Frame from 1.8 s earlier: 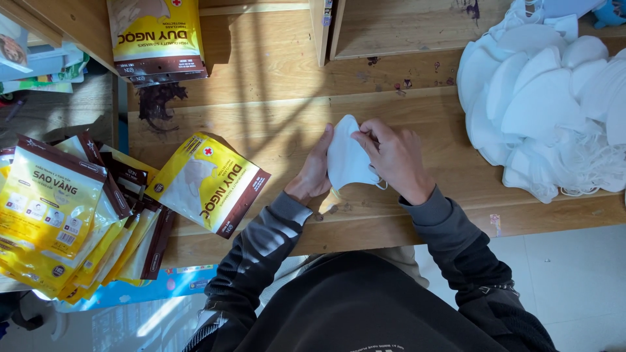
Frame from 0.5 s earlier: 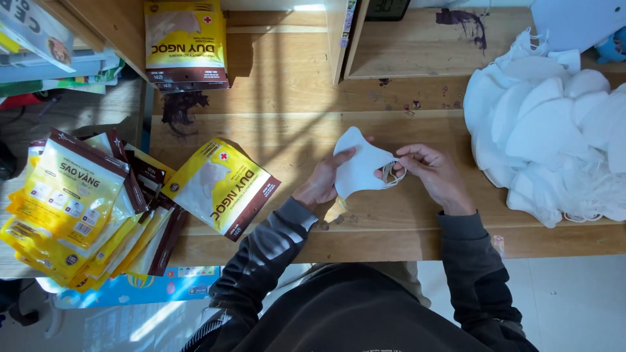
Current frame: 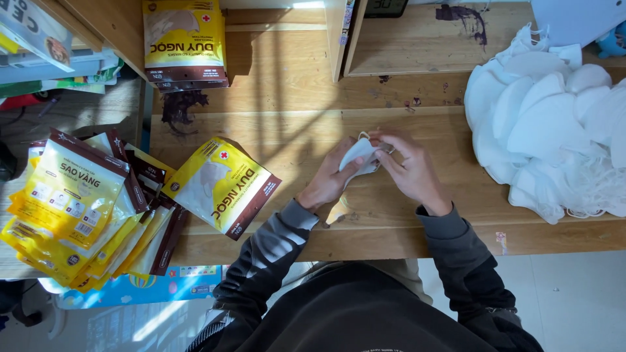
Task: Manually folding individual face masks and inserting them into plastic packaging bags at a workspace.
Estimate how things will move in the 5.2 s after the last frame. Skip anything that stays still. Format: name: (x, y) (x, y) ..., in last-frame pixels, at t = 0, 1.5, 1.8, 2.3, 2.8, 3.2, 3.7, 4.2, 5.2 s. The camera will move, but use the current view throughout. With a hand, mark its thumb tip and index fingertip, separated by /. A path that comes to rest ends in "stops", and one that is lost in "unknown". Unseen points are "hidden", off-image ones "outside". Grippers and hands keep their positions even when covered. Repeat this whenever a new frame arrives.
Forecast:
white face mask: (543, 125) (543, 125) (543, 125) (543, 125) (557, 123) (624, 95) (362, 166) (356, 160) hidden
left hand: (361, 160)/(368, 152) (366, 155)/(372, 149) (380, 167)/(384, 159) (359, 142)/(365, 143) (359, 144)/(365, 140) (355, 144)/(362, 141) (355, 151)/(362, 148) (345, 137)/(368, 141) (359, 148)/(365, 144)
right hand: (374, 152)/(373, 134) (369, 152)/(368, 148) (380, 152)/(378, 146) (541, 109)/(551, 101) (562, 113)/(586, 109) outside (373, 155)/(370, 148) (366, 145)/(366, 139) (397, 155)/(393, 148)

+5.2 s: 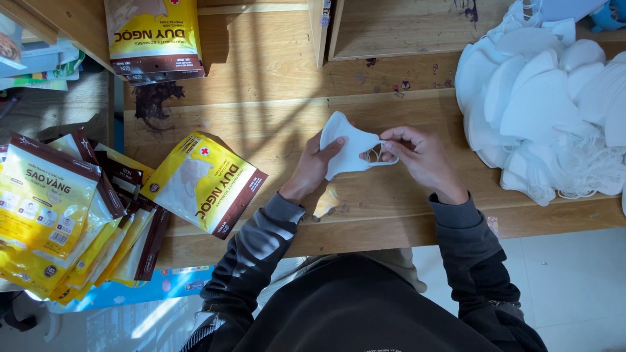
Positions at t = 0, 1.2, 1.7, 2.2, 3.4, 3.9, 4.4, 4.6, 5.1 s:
white face mask: (536, 104) (536, 104) (536, 104) (536, 104) (540, 107) (555, 97) (558, 91) (414, 153) (348, 157)
left hand: (346, 138)/(352, 133) (353, 144)/(344, 119) (345, 141)/(349, 116) (346, 145)/(330, 105) (347, 144)/(352, 139) (346, 144)/(354, 141) (352, 140)/(352, 141) (354, 140)/(354, 141) (352, 148)/(356, 145)
right hand: (386, 144)/(382, 136) (357, 139)/(360, 145) (359, 138)/(362, 149) (359, 136)/(364, 148) (540, 104)/(568, 98) (593, 84)/(596, 98) (587, 91)/(600, 90) (434, 135)/(435, 126) (357, 144)/(360, 142)

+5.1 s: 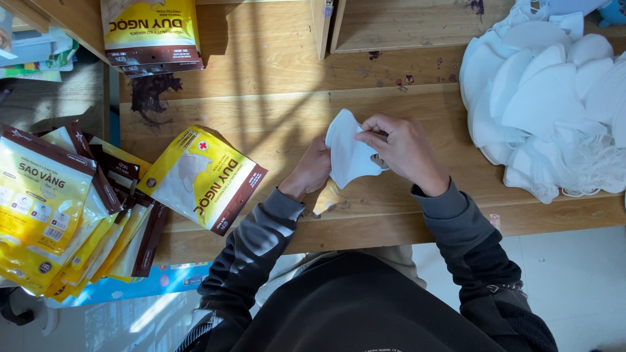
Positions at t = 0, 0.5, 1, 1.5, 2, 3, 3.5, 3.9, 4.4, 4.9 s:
stack of folded white face masks: (345, 149) (342, 149) (349, 147) (351, 142) (352, 144) (356, 146) (354, 142) (355, 143) (354, 142) (339, 132)
white face mask: (540, 100) (540, 100) (540, 100) (540, 100) (540, 100) (540, 100) (540, 100) (554, 96) (604, 84) (362, 156)
left hand: (355, 141)/(359, 138) (349, 137)/(358, 139) (354, 139)/(358, 136) (349, 127)/(353, 134) (353, 131)/(356, 136) (363, 134)/(364, 133) (350, 131)/(356, 127) (350, 132)/(355, 129) (356, 128)/(354, 131) (351, 132)/(353, 133)
right hand: (359, 137)/(363, 135) (363, 131)/(369, 130) (360, 130)/(368, 131) (384, 138)/(382, 130) (375, 128)/(369, 108) (372, 132)/(362, 121) (541, 86)/(561, 73) (555, 87)/(582, 88) (615, 85)/(616, 90) (375, 130)/(376, 131)

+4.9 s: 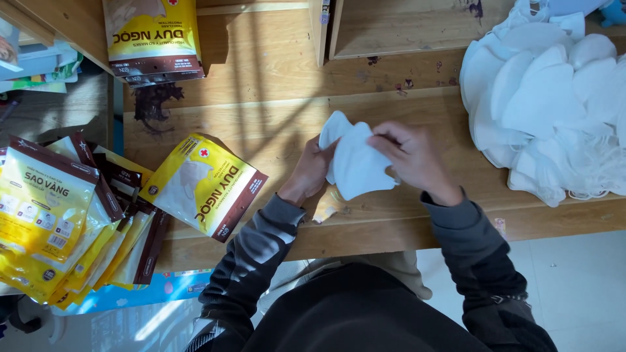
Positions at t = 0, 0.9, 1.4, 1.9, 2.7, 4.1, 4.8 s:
stack of folded white face masks: (337, 139) (347, 154) (349, 147) (344, 143) (341, 141) (354, 149) (353, 146)
white face mask: (361, 162) (348, 154) hidden hidden hidden hidden hidden
white face mask: (539, 101) (539, 101) (539, 101) (539, 101) (539, 101) (556, 105) (447, 131)
left hand: (349, 139)/(352, 140) (356, 148)/(358, 145) (349, 135)/(349, 140) (341, 142)/(346, 130) (341, 137)/(339, 124) (354, 142)/(355, 138) (354, 140)/(353, 142)
right hand: (373, 137)/(374, 138) (355, 134)/(359, 134) (389, 145)/(385, 133) (362, 143)/(352, 119) (361, 140)/(354, 130) (551, 102)/(584, 95) (461, 120)/(464, 112)

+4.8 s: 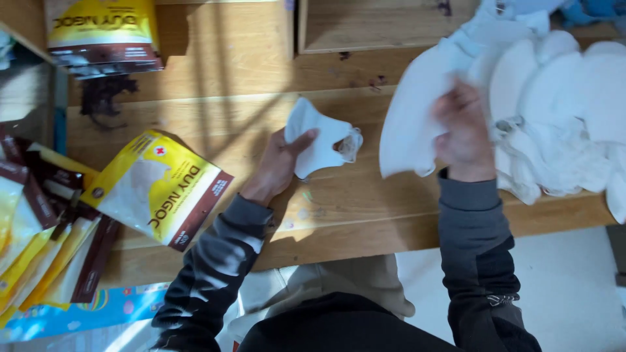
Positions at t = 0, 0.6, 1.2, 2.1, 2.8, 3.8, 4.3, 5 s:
stack of folded white face masks: (320, 138) (310, 138) (321, 146) (316, 141) (309, 130) (309, 127) (313, 126) (314, 133)
white face mask: (416, 115) (320, 144) (323, 145) (316, 141) hidden hidden hidden hidden
left hand: (320, 131)/(320, 134) (321, 135)/(324, 143) (303, 119)/(325, 140) (320, 136)/(322, 122) (317, 136)/(320, 126) (315, 130)/(302, 113) (312, 128)/(305, 118) (308, 123)/(297, 108)
right hand: (430, 106)/(434, 98) (332, 133)/(338, 134) (332, 129)/(341, 132) (336, 134)/(340, 129) (321, 134)/(318, 107) (318, 132)/(332, 133) (321, 124)/(327, 94) (331, 116)/(325, 103)

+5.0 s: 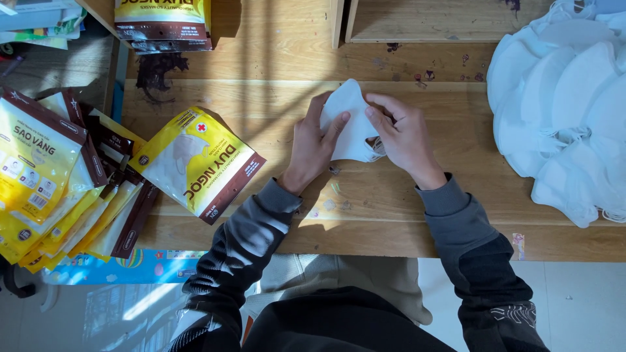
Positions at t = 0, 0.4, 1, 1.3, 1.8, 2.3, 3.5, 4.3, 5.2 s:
stack of folded white face masks: (350, 123) (346, 123) (343, 120) (343, 118) (342, 119) (343, 120) (325, 102) (366, 93) (372, 90)
yellow Duy Ngoc packaging bag: (198, 164) (198, 164) (198, 164) (198, 164) (198, 164) (198, 164) (198, 164) (198, 164) (175, 81)
left hand: (346, 112)/(336, 97) (331, 110)/(328, 87) (326, 99)/(324, 81) (327, 98)/(323, 81) (327, 99)/(324, 82) (329, 102)/(324, 86) (304, 94)/(301, 88) (300, 123)/(301, 103) (207, 115)/(213, 124)
right hand: (370, 108)/(366, 93) (366, 125)/(362, 88) (365, 126)/(361, 100) (364, 136)/(366, 109) (361, 131)/(366, 125) (362, 131)/(367, 127) (320, 128)/(313, 122) (360, 109)/(371, 87) (369, 103)/(373, 80)

